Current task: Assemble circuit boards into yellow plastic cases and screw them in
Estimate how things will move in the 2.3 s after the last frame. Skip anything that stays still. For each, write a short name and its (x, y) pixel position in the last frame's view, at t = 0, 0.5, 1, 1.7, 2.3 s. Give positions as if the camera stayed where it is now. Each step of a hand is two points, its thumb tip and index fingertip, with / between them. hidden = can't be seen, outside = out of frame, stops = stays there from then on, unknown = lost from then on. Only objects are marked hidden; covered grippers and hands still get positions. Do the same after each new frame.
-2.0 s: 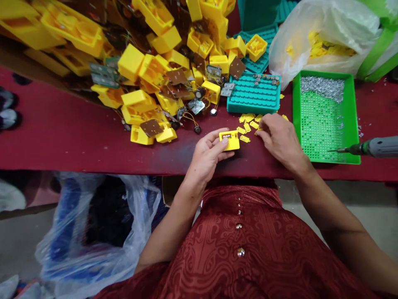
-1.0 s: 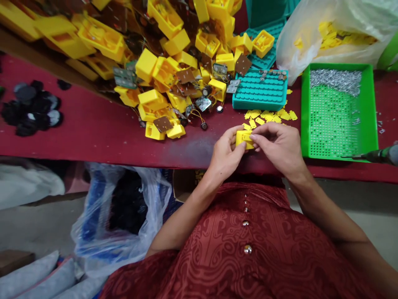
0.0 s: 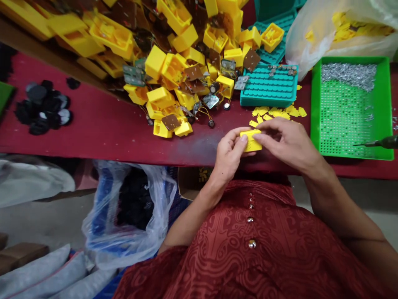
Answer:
yellow plastic case: (251, 141) (260, 142) (274, 141) (280, 143) (280, 143)
small yellow battery cover: (252, 135) (262, 136) (278, 138) (283, 140) (283, 139)
grey electric screwdriver: (389, 143) (389, 143) outside outside outside
left hand: (251, 135)/(250, 130) (269, 148)/(258, 134) (287, 146)/(271, 131) (292, 148)/(278, 135) (293, 148)/(279, 135)
right hand: (251, 132)/(253, 130) (257, 142)/(259, 136) outside outside outside

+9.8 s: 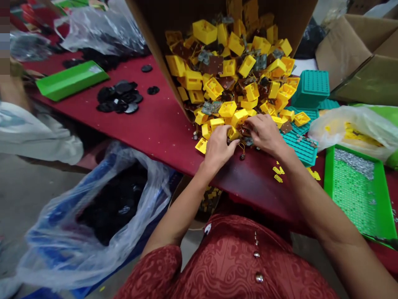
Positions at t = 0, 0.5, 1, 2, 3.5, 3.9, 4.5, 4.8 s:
yellow plastic case: hidden (263, 136) (266, 149) (257, 180) (271, 181) (271, 179) (256, 179) (256, 186)
circuit board with wired speaker: hidden (264, 122) (284, 131) (253, 164) hidden hidden (265, 173) (269, 178)
left hand: (234, 140)/(233, 129) (239, 125)/(240, 112) (243, 121)/(248, 107) (252, 174)/(251, 169) (266, 177)/(276, 181) (263, 173)/(276, 181) (269, 187)/(260, 176) (269, 196)/(261, 181)
right hand: (250, 127)/(243, 124) (266, 124)/(262, 121) (285, 130)/(288, 128) (258, 184)/(260, 183) (294, 178)/(290, 175) (293, 175)/(290, 171) (285, 178)/(281, 175) (281, 198)/(276, 193)

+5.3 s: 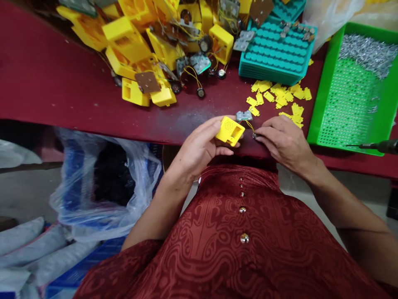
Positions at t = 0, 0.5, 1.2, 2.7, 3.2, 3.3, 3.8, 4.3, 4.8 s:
yellow plastic case: (230, 131) (240, 131) (229, 125) (236, 128) (227, 130) (228, 130) (237, 135) (238, 136) (238, 130)
circuit board with wired speaker: (244, 115) (248, 118) (246, 113) (236, 103) (241, 117) (238, 118) (248, 123) (252, 123) (256, 117)
left hand: (227, 122)/(236, 121) (229, 124)/(248, 124) (234, 109)/(232, 115) (229, 107)/(244, 119) (225, 108)/(242, 124) (227, 106)/(243, 125) (243, 121)/(248, 126) (244, 128)/(246, 122) (253, 131)/(244, 119)
right hand: (257, 135)/(254, 135) (274, 127)/(274, 124) (264, 93)/(265, 92) (270, 111)/(267, 109) (264, 122)/(263, 120) (260, 124)/(260, 121) (244, 138)/(242, 137) (244, 137)/(241, 140) (253, 134)/(240, 132)

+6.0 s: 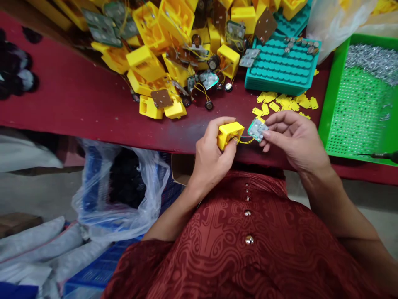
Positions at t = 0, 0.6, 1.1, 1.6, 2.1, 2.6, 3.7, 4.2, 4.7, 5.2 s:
yellow plastic case: (230, 135) (230, 137) (227, 138) (233, 139) (237, 147) (239, 144) (244, 143) stops
circuit board with wired speaker: (257, 130) (258, 136) (234, 154) (234, 156) (240, 152) (241, 148) (245, 147) (246, 146) stops
left hand: (237, 141)/(235, 123) (241, 140)/(233, 124) (228, 136)/(236, 130) (236, 142)/(240, 130) (237, 160)/(246, 135) (248, 157)/(248, 134) (258, 161)/(256, 136) (256, 146)/(255, 136) (253, 143)/(252, 135) (253, 140)/(253, 134)
right hand: (256, 135)/(261, 125) (254, 135)/(260, 134) (243, 157)/(235, 157) (245, 159)/(239, 160) (247, 150)/(241, 151) (247, 142)/(244, 145) (252, 141)/(247, 146) (255, 142)/(248, 142) (255, 140)/(248, 140) (254, 141)/(253, 138)

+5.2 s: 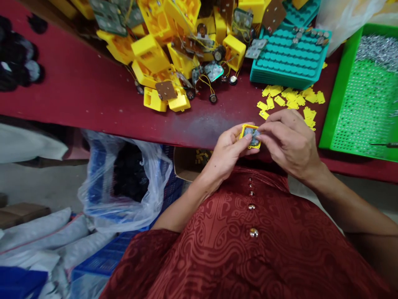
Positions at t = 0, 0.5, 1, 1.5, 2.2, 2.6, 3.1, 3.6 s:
yellow plastic case: (250, 137) (248, 140) (256, 142) (256, 140) (256, 137) (256, 137) (256, 136) (260, 135)
circuit board with wired speaker: (251, 137) (249, 142) (258, 143) (256, 140) (257, 137) (257, 138) (256, 136) (259, 135)
left hand: (257, 133)/(257, 128) (252, 138)/(254, 130) (264, 139)/(264, 132) (262, 139)/(263, 129) (260, 137)/(262, 127) (261, 138)/(260, 127) (256, 136)/(259, 127) (260, 136)/(263, 124)
right hand: (258, 134)/(258, 132) (257, 140)/(260, 144) (264, 139)/(266, 141) (264, 137)/(265, 139) (264, 139)/(263, 138) (261, 141)/(263, 136) (263, 140)/(261, 130) (277, 139)/(271, 139)

